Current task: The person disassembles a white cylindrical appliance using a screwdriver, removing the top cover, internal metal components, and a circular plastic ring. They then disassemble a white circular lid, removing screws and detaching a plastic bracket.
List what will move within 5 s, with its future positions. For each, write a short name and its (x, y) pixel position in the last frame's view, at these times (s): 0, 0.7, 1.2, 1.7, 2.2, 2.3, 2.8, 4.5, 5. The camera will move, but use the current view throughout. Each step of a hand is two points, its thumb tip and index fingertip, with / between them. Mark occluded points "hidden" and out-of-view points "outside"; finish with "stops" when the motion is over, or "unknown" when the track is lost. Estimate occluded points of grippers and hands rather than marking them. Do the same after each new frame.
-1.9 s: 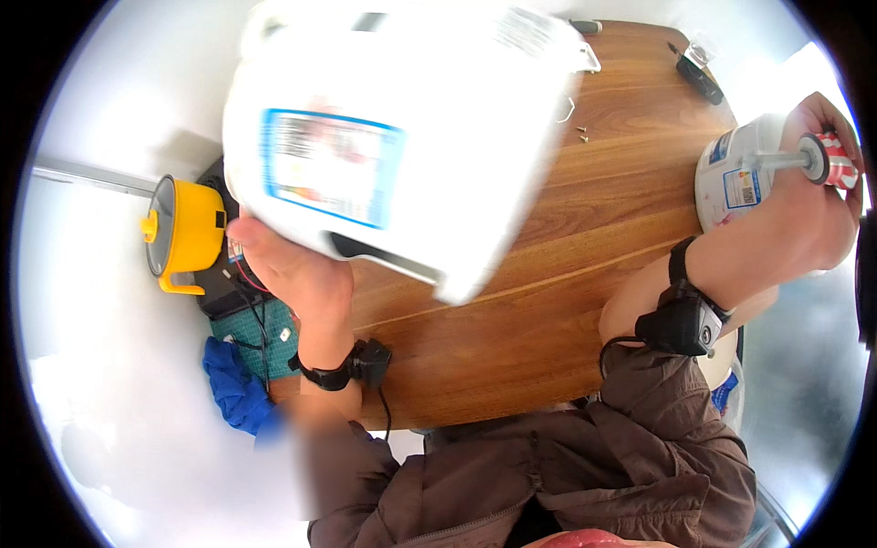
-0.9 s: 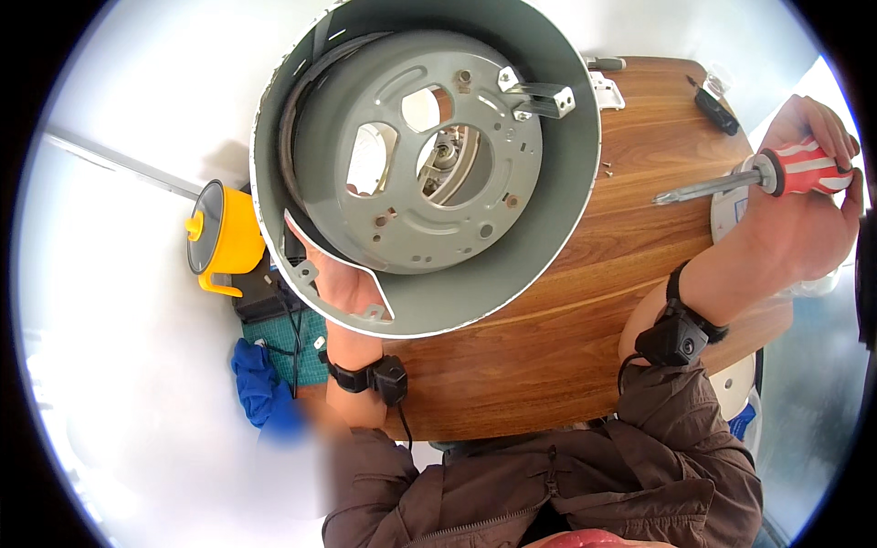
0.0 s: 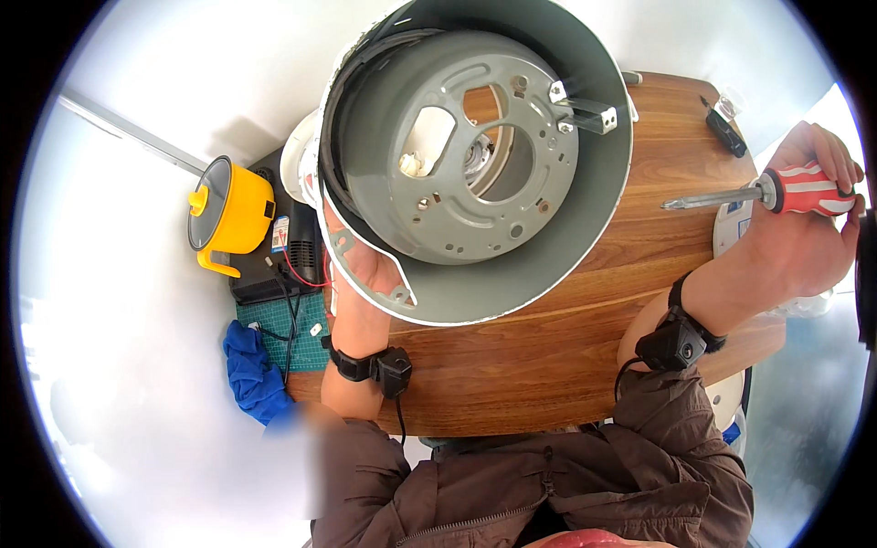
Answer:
white rice cooker body: hidden hidden (487, 164) (485, 166) (489, 167) (492, 167) (501, 169) (470, 173) (448, 169)

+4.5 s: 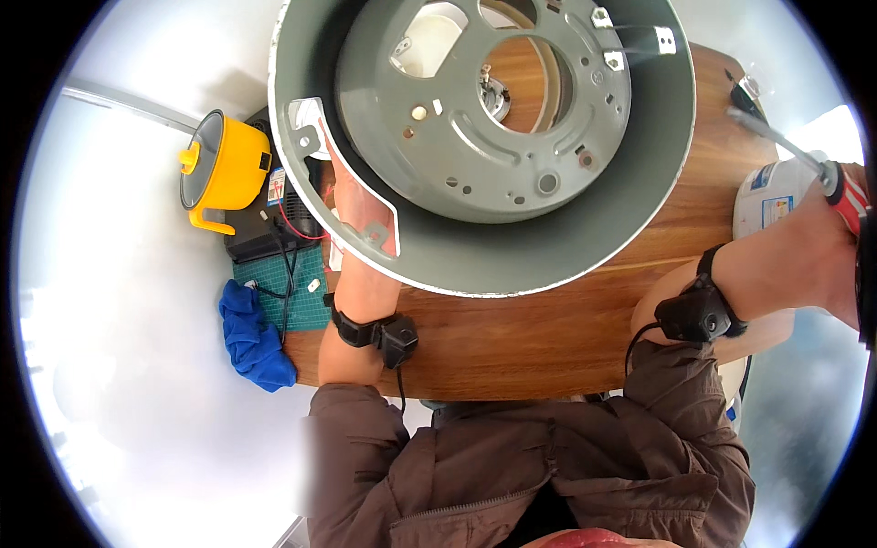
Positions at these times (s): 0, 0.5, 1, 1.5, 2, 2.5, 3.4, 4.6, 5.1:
white rice cooker body: (482, 116) (457, 112) (449, 109) (422, 116) (407, 113) (394, 105) (312, 110) (459, 156) (497, 193)
red and white screwdriver: hidden hidden (739, 120) (558, 125) (469, 153) (440, 175) (561, 174) (629, 177) hidden
left hand: (311, 108)/(377, 80) (300, 111)/(359, 85) (297, 107)/(348, 86) (298, 118)/(341, 99) (294, 126)/(331, 112) (282, 141)/(314, 128) (206, 209)/(219, 149) (421, 237)/(406, 230) (465, 294)/(448, 278)

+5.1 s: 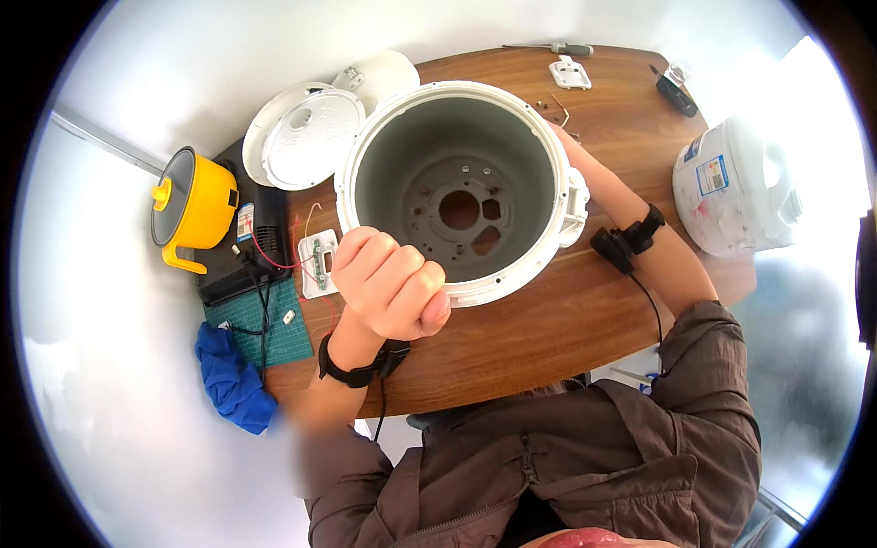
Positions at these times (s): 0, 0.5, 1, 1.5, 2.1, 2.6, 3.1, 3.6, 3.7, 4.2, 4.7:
white rice cooker body: (459, 192) (455, 203) (448, 199) (460, 202) (443, 202) (422, 215) (426, 213) (435, 209) stops
left hand: (444, 281)/(424, 275) (459, 283)/(441, 272) (343, 200)/(346, 150) (360, 210)/(374, 151) (361, 222)/(378, 162) (381, 224)/(377, 174) (387, 233)/(363, 175) (384, 235)/(360, 172) (381, 237)/(359, 172) (383, 237)/(360, 172) (386, 239)/(366, 170)
right hand: (513, 160)/(506, 145) (556, 115)/(545, 102) (488, 294)/(489, 267) (502, 299)/(518, 275) (436, 276)/(442, 249) (466, 247)/(478, 249) (790, 281)/(738, 251) (766, 280)/(717, 260) (748, 283)/(701, 263) (782, 355)/(710, 264) (786, 293)/(699, 287)

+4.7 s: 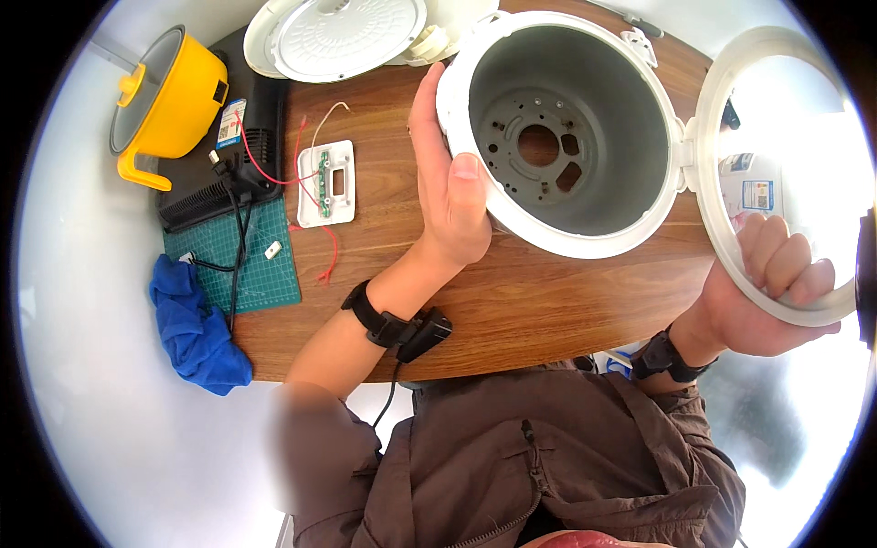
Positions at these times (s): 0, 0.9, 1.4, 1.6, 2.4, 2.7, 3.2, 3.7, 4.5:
white rice cooker body: (562, 134) (567, 136) (574, 136) (577, 142) (588, 132) (586, 132) (586, 135) (583, 132) (596, 99)
left hand: (474, 158)/(435, 68) (480, 155)/(441, 70) (485, 162)/(445, 67) (492, 175)/(451, 73) (504, 154)/(466, 67) (500, 158)/(463, 67) (488, 163)/(450, 69) (473, 159)/(447, 60) outside
right hand: (838, 333)/(786, 306) (696, 166)/(719, 122) (722, 177)/(693, 110) (730, 180)/(688, 113) (730, 176)/(725, 123) (715, 175)/(714, 123) (680, 189)/(698, 126) (695, 215)/(699, 108) (750, 117)/(716, 60)

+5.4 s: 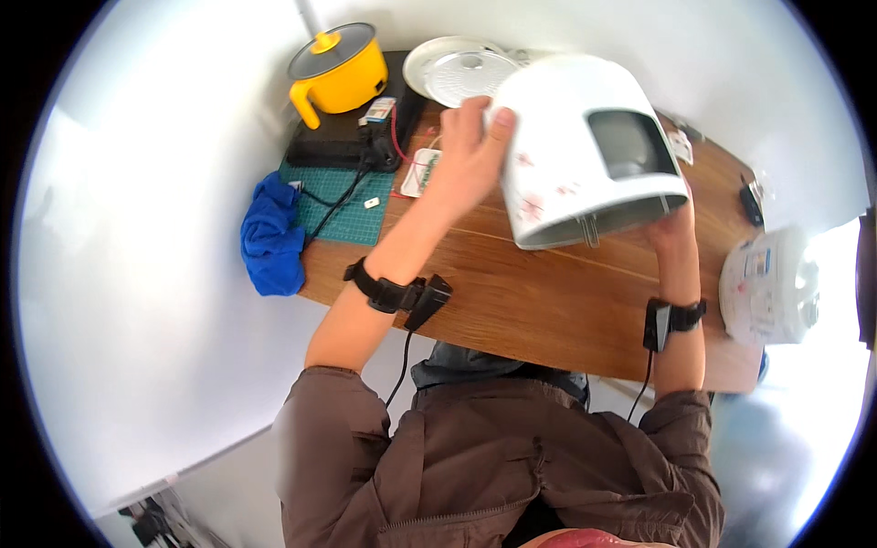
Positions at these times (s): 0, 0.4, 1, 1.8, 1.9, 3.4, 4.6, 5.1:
white rice cooker body: (586, 151) (618, 204) outside (657, 103) (656, 104) (651, 112) stops
red and white screwdriver: hidden hidden (635, 185) (603, 197) (603, 197) (613, 204) (608, 195) (607, 195)
round metal inner lid plate: (466, 77) (466, 77) (466, 77) (466, 77) (466, 77) (492, 74) (485, 59) (512, 61)
small cream plastic vent cap: (524, 108) (524, 108) (524, 108) (524, 108) (524, 108) (524, 108) (524, 108) (504, 123)
left hand: (503, 113)/(487, 104) (543, 131)/(555, 161) outside (677, 123)/(649, 103) (676, 124)/(649, 104) (481, 104)/(473, 80) (498, 114)/(510, 80) (500, 140)/(507, 115)
right hand: (665, 160)/(642, 138) (678, 198)/(658, 183) (633, 209)/(647, 195) (612, 224)/(623, 213) (612, 224)/(623, 213) (621, 223)/(626, 204) (616, 214)/(622, 196) (614, 212)/(620, 196)

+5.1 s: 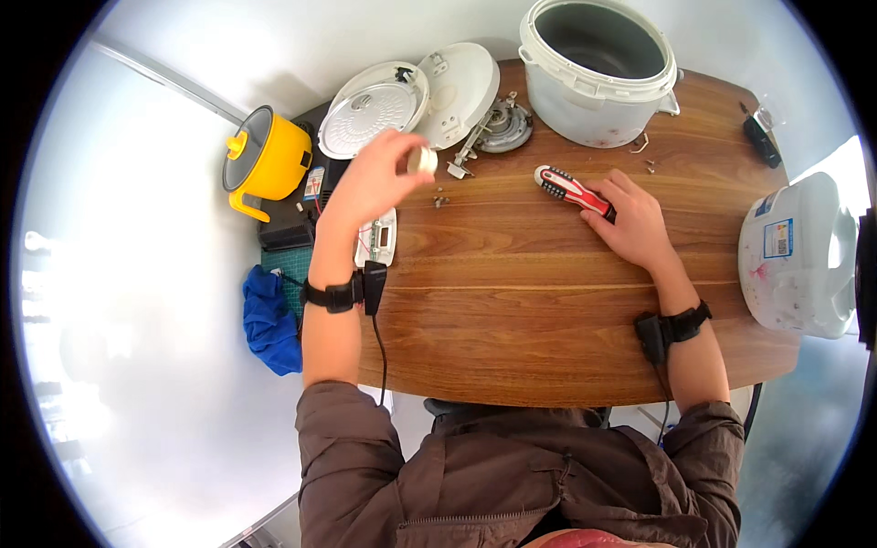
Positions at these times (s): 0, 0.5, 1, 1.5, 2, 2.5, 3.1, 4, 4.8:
red and white screwdriver: (575, 193) (576, 192) (574, 191) (574, 193) (575, 193) (576, 192) (705, 121) (578, 170) (469, 193)
white round lid cover: (459, 90) (459, 90) (458, 83) (430, 60) (402, 85) (374, 97) (543, 271) (500, 239) (476, 255)
small cream plastic vent cap: (422, 162) (428, 196) stops
left hand: (429, 178)/(429, 145) (446, 157)/(437, 128) (447, 140)/(446, 116) (422, 104)/(412, 106) (361, 106)/(365, 115) (308, 153)/(316, 150) (497, 321)/(482, 335) (449, 192)/(455, 171) (479, 219)/(489, 193)
right hand: (588, 212)/(591, 189) (591, 211)/(592, 188) (587, 212)/(591, 189) (587, 212)/(589, 188) (587, 213)/(589, 189) (590, 213)/(592, 189) (701, 143)/(690, 95) (555, 185)/(622, 82) (455, 219)/(482, 105)

